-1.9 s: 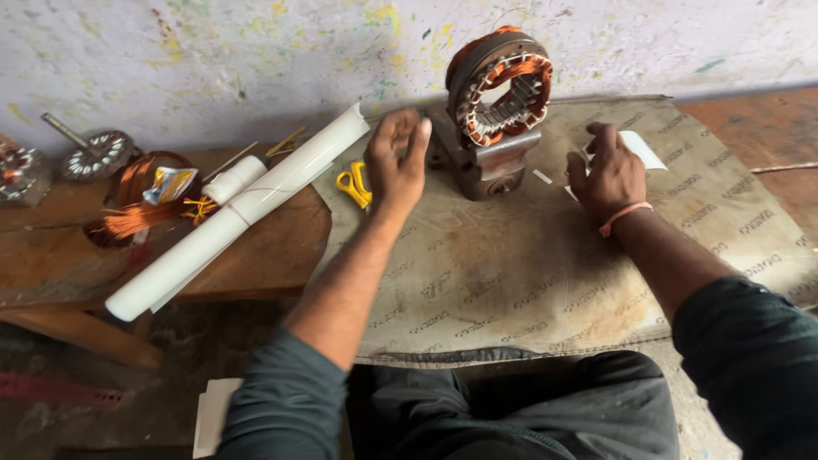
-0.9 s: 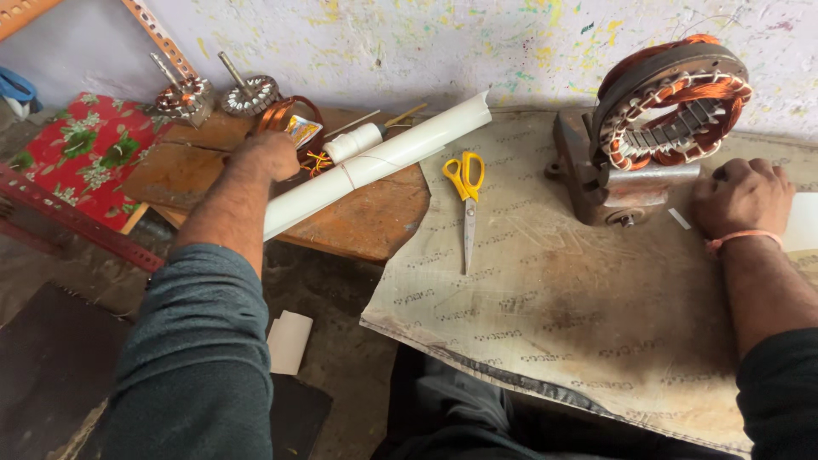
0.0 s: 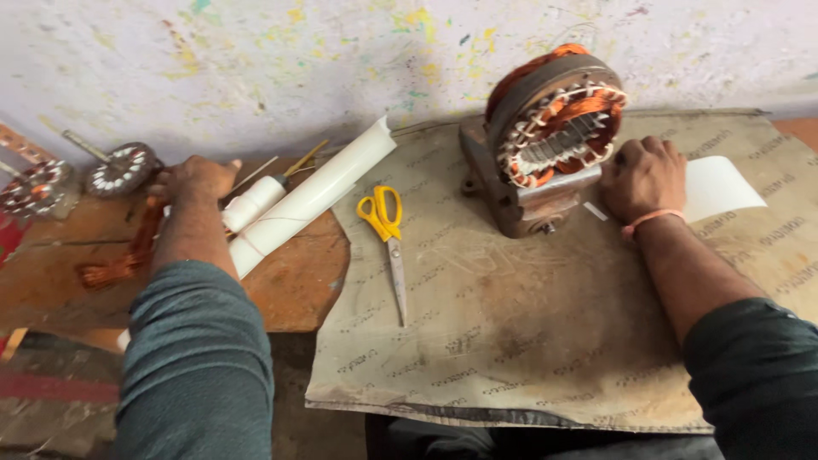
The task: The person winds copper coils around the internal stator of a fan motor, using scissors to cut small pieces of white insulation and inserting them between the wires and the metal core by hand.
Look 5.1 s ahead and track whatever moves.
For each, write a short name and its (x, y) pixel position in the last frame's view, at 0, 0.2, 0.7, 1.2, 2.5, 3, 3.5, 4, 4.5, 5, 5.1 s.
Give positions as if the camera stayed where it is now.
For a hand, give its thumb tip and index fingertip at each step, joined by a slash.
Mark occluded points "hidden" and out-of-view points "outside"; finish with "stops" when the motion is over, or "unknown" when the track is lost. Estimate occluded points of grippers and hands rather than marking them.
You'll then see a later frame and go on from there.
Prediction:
copper wire coil: (138, 243) (139, 238) (114, 209) (36, 144) (436, 217) (516, 211) (601, 205) (689, 199) (638, 270) (598, 260) (586, 287)
copper wire coil: (128, 256) (127, 257) (120, 221) (33, 182) (404, 222) (390, 232) stops
left hand: (240, 166)/(197, 173) (241, 171)/(201, 175) (167, 159)/(153, 162) (123, 150)/(118, 151) (422, 203)/(416, 210) unknown
right hand: (610, 163)/(620, 167) (605, 164)/(613, 165) (606, 163)/(615, 166) (605, 163)/(614, 165) (616, 168)/(623, 171) (620, 164)/(625, 165) (689, 68)/(686, 66) (705, 86)/(712, 78) (684, 127)/(710, 118) (676, 244)/(681, 194) (691, 283)/(665, 178)

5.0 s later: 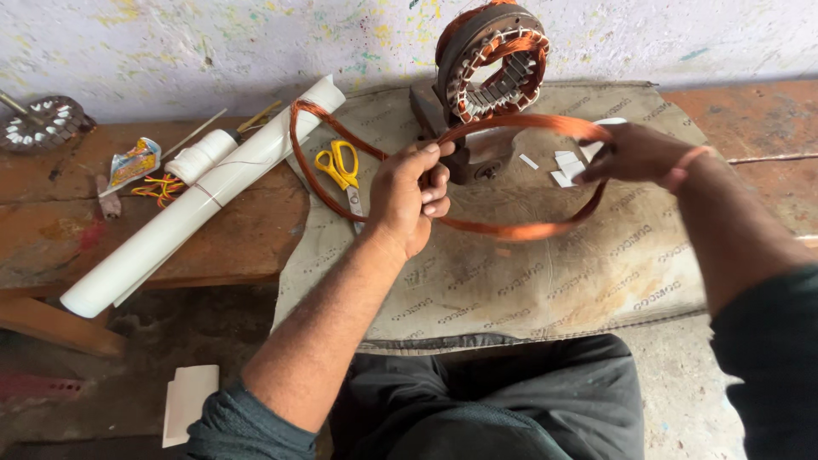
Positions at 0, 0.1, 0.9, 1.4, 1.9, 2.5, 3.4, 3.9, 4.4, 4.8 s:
copper wire coil: (521, 176) (513, 188) (532, 204) (526, 213) (527, 214) (532, 205) (530, 198) (544, 204) (544, 201) (534, 213)
left hand: (430, 149)/(446, 152) (439, 148)/(453, 151) (481, 153)/(482, 144) (483, 149)/(482, 152) (479, 155)/(484, 154) (479, 140)/(482, 140) (477, 145)/(480, 142) (491, 151)/(491, 148) (497, 155)/(500, 146) (495, 145)/(490, 148)
right hand: (577, 179)/(580, 144) (588, 197)/(568, 121) (531, 150)/(519, 128) (505, 150)/(496, 132) (501, 163)/(498, 151) (515, 116)/(506, 118) (531, 87)/(518, 79) (506, 124)/(498, 113) (519, 116)/(523, 107) (517, 141)/(493, 119)

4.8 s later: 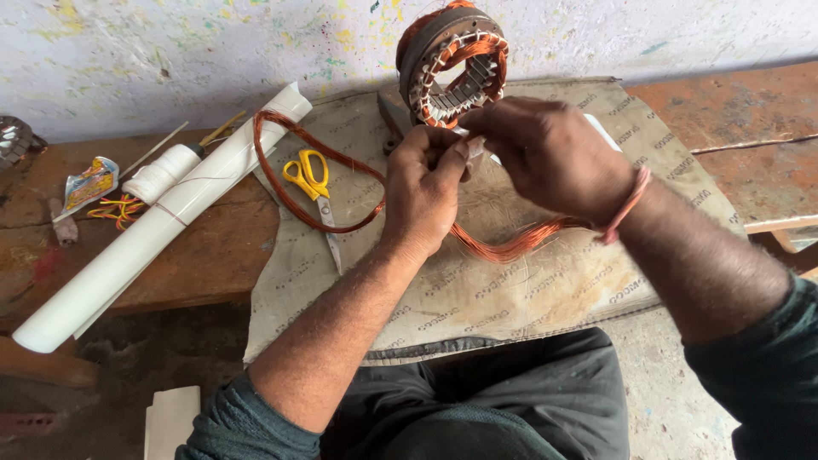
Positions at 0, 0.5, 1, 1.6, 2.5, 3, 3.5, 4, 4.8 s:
copper wire coil: (514, 211) (523, 204) (492, 150) (506, 177) (504, 170) (501, 172) (498, 173) (499, 186) (494, 178)
left hand: (471, 142)/(466, 145) (471, 144)/(464, 149) (381, 134)/(388, 135) (429, 196)/(434, 190) (449, 207)/(428, 166) (444, 203)/(436, 171) (444, 210)/(438, 176) (446, 211)/(447, 201) (446, 211)/(450, 201)
right hand: (492, 137)/(467, 116) (505, 140)/(482, 147) (571, 128)/(559, 125) (566, 132)/(567, 134) (452, 189)/(448, 167) (451, 199)/(440, 181) (463, 192)/(458, 190) (489, 159)/(490, 147) (485, 154)/(492, 146)

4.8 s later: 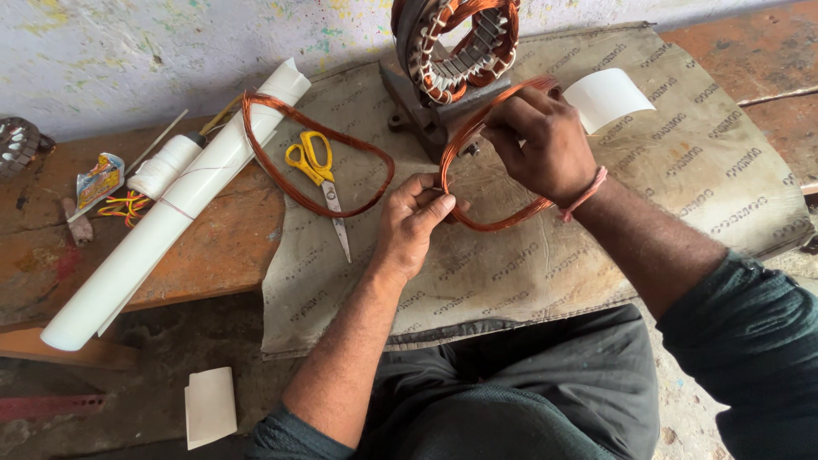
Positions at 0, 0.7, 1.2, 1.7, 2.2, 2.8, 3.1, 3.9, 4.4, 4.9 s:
copper wire coil: (498, 160) (498, 158) (501, 163) (502, 167) (489, 167) (473, 180) (472, 186) (484, 177) (488, 174) (471, 174)
left hand: (449, 200)/(453, 187) (449, 201)/(455, 190) (452, 202)/(458, 194) (451, 201)/(463, 185) (431, 152)/(444, 142) (455, 124)/(451, 118) (468, 132)/(467, 120) (445, 130)/(437, 68) (447, 146)/(452, 106) (420, 139)/(370, 62)
right hand: (488, 134)/(495, 125) (504, 174)/(505, 167) (485, 125)/(492, 120) (477, 125)/(472, 100) (480, 107)/(456, 100) (478, 131)/(449, 82) (472, 124)/(456, 93) (481, 124)/(481, 117) (482, 116)/(480, 113) (479, 131)/(477, 124)

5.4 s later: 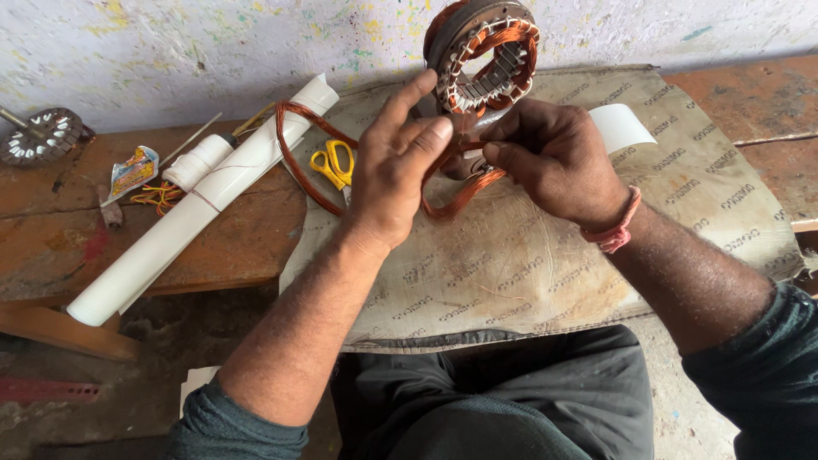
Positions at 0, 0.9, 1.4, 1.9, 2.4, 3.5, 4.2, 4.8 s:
copper wire coil: (470, 176) (475, 173) (472, 174) (469, 174) (466, 181) (508, 193) (505, 192) (508, 205)
left hand: (441, 126)/(433, 80) (473, 161)/(463, 142) (461, 158)/(456, 124) (462, 167)/(458, 136) (460, 161)/(451, 126) (487, 189)/(478, 189) (481, 188)/(483, 190) (475, 180)/(478, 181)
right hand: (490, 151)/(490, 145) (493, 153)/(495, 150) (492, 156)/(495, 151) (485, 167)/(484, 158) (483, 170)/(486, 160) (486, 144)/(490, 143) (494, 124)/(491, 120) (506, 117)/(509, 112)

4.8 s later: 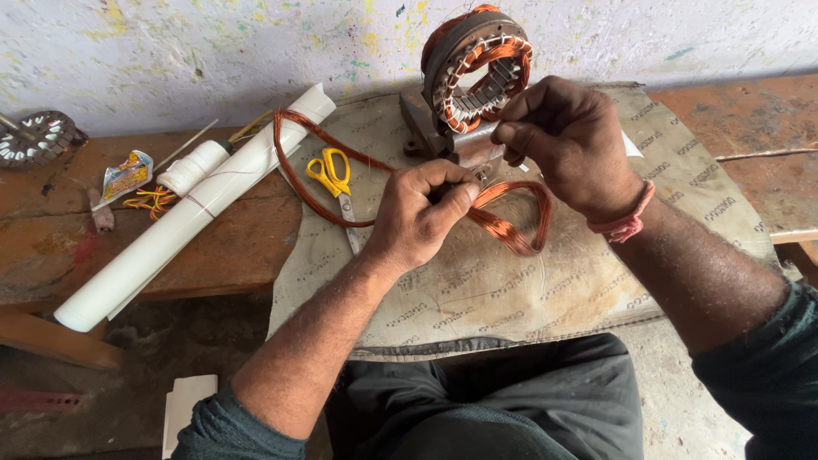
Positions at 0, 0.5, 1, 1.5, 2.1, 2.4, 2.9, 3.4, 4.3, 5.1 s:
left hand: (473, 190)/(476, 190) (478, 192)/(477, 189) (464, 187)/(466, 191) (468, 193)/(467, 199) (470, 187)/(469, 191) (472, 179)/(471, 185) (467, 177)/(466, 182) (467, 182)/(466, 185) (468, 177)/(471, 175) (468, 164)/(483, 163)
right hand: (505, 129)/(508, 124) (495, 138)/(501, 132) (500, 145)/(503, 136) (492, 161)/(488, 158) (487, 179)/(492, 176) (481, 137)/(484, 134) (483, 132)/(483, 126) (484, 127)/(485, 130) (501, 139)/(498, 138) (496, 129)/(493, 126)

